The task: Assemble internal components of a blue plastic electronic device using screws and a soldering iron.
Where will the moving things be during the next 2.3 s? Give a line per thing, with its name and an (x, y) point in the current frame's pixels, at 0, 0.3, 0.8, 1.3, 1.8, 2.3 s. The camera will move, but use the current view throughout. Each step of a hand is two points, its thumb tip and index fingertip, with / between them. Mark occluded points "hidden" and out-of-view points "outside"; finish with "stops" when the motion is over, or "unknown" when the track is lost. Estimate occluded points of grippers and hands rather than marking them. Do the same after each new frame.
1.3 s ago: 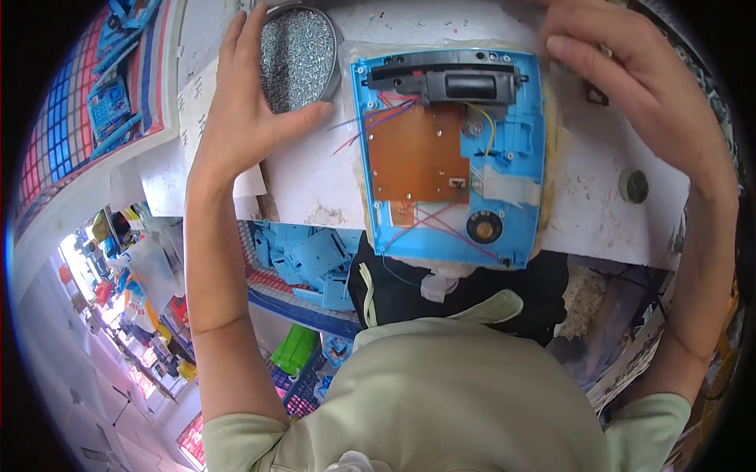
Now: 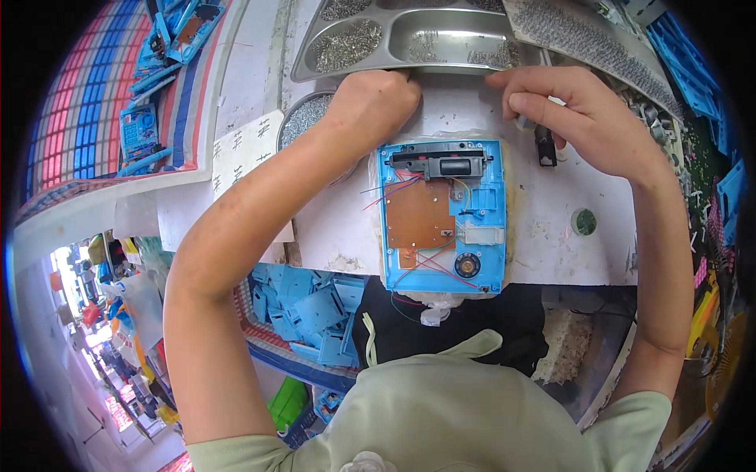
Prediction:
small grey cylindrical motor: hidden hidden hidden (602, 236) (597, 214) (601, 224)
left hand: (395, 99)/(398, 95) (397, 105)/(397, 101) (334, 150)/(341, 137) (428, 276)/(438, 261) (433, 278)/(442, 268) (460, 275)/(475, 259)
right hand: (516, 104)/(520, 115) (516, 106)/(515, 108) (554, 125)/(542, 121) (607, 250)/(613, 249) (601, 235)/(606, 192) (596, 245)/(595, 200)

